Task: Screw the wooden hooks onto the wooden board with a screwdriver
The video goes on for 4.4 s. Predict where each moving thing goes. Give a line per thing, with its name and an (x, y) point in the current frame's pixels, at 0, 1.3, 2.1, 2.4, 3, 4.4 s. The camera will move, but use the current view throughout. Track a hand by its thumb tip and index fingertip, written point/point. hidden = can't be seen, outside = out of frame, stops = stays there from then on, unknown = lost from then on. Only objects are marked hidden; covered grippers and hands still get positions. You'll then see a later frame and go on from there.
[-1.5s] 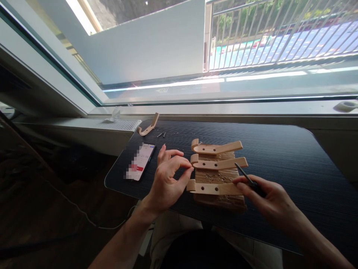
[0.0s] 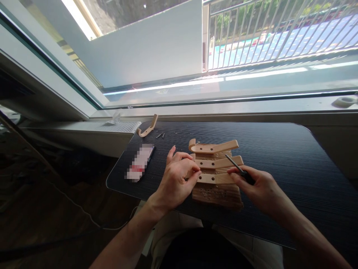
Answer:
black-handled screwdriver: (241, 170) (240, 170) (241, 171) (245, 173) (253, 176) hidden
left hand: (198, 170)/(200, 173) (202, 178)/(203, 182) (202, 178)/(202, 180) (203, 177)/(203, 179) (202, 177)/(211, 164) (198, 177)/(208, 165)
right hand: (231, 174)/(227, 173) (232, 175)/(228, 173) (233, 174)/(230, 165) (236, 177)/(234, 168) (247, 179)/(242, 168) (207, 168)/(202, 175)

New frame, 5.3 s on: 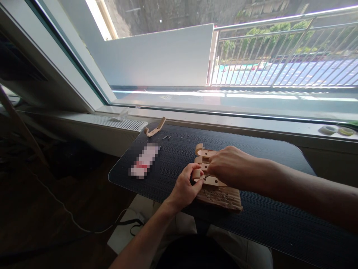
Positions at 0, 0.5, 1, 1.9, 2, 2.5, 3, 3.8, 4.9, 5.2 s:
black-handled screwdriver: hidden hidden hidden hidden hidden hidden hidden (210, 175) (217, 179) (216, 178)
curved wooden hook: (215, 181) (214, 181) (212, 182) (213, 182) (213, 182) (212, 181) (212, 182) (222, 184) (217, 182) (214, 182)
left hand: (202, 180)/(202, 168) (203, 179)/(203, 171) (201, 178)/(203, 177) (202, 178)/(202, 180) (202, 178)/(203, 180) (202, 179)/(206, 178) (197, 180)/(198, 179) (203, 180)/(202, 178) (201, 182)/(202, 181) (203, 182)/(204, 180)

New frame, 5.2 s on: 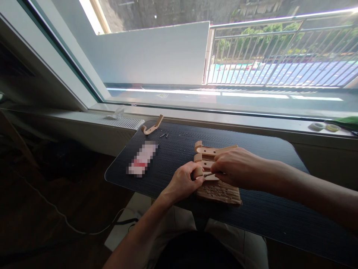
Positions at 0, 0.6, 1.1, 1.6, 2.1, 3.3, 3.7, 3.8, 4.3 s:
black-handled screwdriver: (215, 173) (215, 176) (216, 178) (226, 176) (236, 182) (234, 194) (246, 193) (245, 192) (244, 185)
curved wooden hook: (213, 177) (203, 179) (213, 182) (219, 177) (223, 185) (222, 193) (225, 190) (224, 187) (227, 185)
wooden board with two attached hooks: (218, 182) (218, 182) (218, 182) (227, 178) (223, 179) stops
left hand: (202, 178)/(203, 176) (202, 179)/(206, 182) (204, 179)/(210, 179) (211, 174)/(215, 172) (212, 176)/(210, 172) (215, 196)/(216, 177) (216, 194)/(217, 179) (217, 190)/(217, 179) (219, 186)/(218, 183)
right hand: (219, 171)/(223, 179) (215, 174)/(213, 181) (223, 179)/(227, 186) (233, 176)/(240, 185) (234, 184)/(221, 181) (237, 201)/(225, 194) (244, 202)/(234, 199) (242, 201)/(232, 198) (237, 187)/(232, 179)

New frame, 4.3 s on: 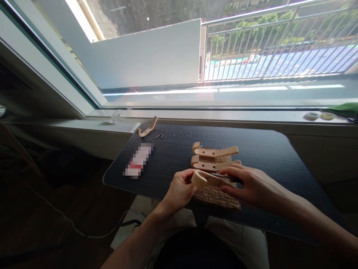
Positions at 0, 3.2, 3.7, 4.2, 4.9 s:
black-handled screwdriver: (233, 179) hidden (263, 189) (262, 187) (223, 181)
curved wooden hook: (216, 181) (224, 183) (222, 183) (221, 181) (213, 180)
left hand: (208, 182)/(208, 179) (192, 184)/(197, 173) (195, 183)/(197, 171) (196, 182)/(199, 171) (197, 182)/(199, 173)

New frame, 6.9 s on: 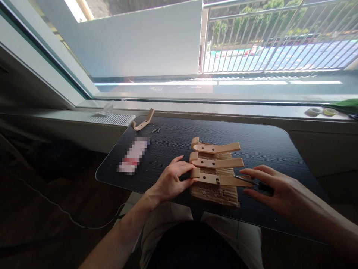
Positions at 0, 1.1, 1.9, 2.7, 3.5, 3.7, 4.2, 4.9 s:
black-handled screwdriver: (255, 184) (251, 181) (249, 180) (249, 181) (270, 189) (269, 193) (240, 185) (233, 182)
curved wooden hook: (221, 180) (226, 180) (228, 180) (228, 181) (229, 179) (229, 179) (227, 178) (226, 179)
left hand: (196, 181)/(197, 174) (218, 188)/(219, 181) (222, 182)/(219, 182) (224, 182)/(222, 183) stops
right hand: (248, 189)/(240, 174) (239, 186)/(233, 180) (238, 187)/(232, 181) (238, 187)/(232, 181) (262, 194)/(252, 184) (261, 194)/(249, 188) (249, 189)/(239, 188) (245, 184)/(238, 187)

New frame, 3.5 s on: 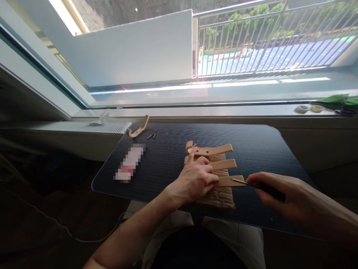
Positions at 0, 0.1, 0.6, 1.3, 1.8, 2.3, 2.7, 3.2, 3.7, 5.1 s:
black-handled screwdriver: (261, 188) (260, 192) (233, 186) (226, 184) (247, 179) (244, 179) (243, 181) (242, 180) (242, 180) (245, 170)
left hand: (218, 184)/(217, 185) (217, 184)/(218, 186) (216, 185)/(217, 185) (215, 184)/(216, 186) (215, 184)/(212, 185) (214, 183)/(211, 184) (215, 183)/(215, 184) (213, 180)/(213, 182) (214, 184)/(214, 185) (212, 174)/(210, 176)
right hand: (254, 193)/(245, 184) (252, 194)/(241, 188) (241, 189)/(231, 189) (237, 185)/(231, 188) (243, 186)/(237, 176) (237, 187)/(231, 175) (236, 188)/(233, 180) (236, 187)/(232, 180) (236, 187)/(232, 179) (234, 178)/(233, 173)

